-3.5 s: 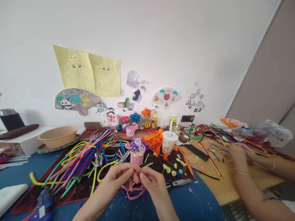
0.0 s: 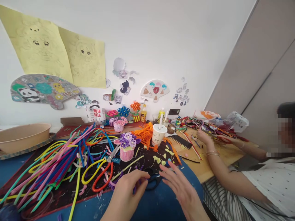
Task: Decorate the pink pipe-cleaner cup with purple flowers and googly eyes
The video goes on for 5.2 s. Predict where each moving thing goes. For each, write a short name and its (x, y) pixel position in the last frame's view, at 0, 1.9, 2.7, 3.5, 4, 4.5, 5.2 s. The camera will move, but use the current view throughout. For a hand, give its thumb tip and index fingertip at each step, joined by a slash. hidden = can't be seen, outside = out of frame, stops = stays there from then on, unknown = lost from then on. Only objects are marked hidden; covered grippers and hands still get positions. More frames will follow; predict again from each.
left hand: (146, 180)/(150, 181) (189, 213)/(207, 213) (171, 192)/(176, 190) (155, 163)/(156, 170) (146, 171)/(146, 173) (148, 167)/(148, 170) (139, 169)/(143, 165)

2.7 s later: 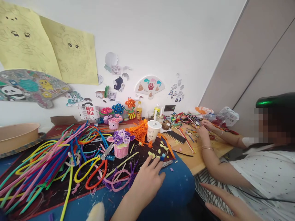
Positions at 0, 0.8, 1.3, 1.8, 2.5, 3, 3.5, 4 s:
googly eye: hidden hidden hidden hidden (138, 162) (131, 162) hidden hidden
left hand: (163, 185)/(168, 183) (147, 159)/(149, 166) (141, 167)/(140, 168) (142, 162)/(142, 165) (132, 165)/(135, 161) (127, 162)/(128, 165) (115, 155)/(116, 157) (116, 166)/(117, 168)
right hand: (205, 202)/(199, 186) (191, 184)/(192, 194) (151, 177)/(144, 173) (153, 173)/(148, 172) (138, 161)/(135, 165) (131, 161)/(129, 164) (129, 160)/(125, 160) (123, 163)/(121, 166)

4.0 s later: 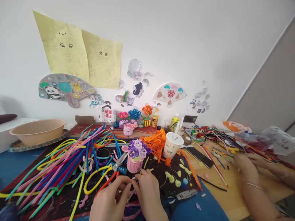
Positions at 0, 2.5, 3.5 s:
pink pipe cleaner: (132, 206) (132, 206) (108, 199)
left hand: (129, 184)/(131, 186) outside/(131, 210) (99, 199)/(97, 195)
right hand: (136, 179)/(133, 182) (174, 211)/(169, 199) (176, 214)/(170, 204)

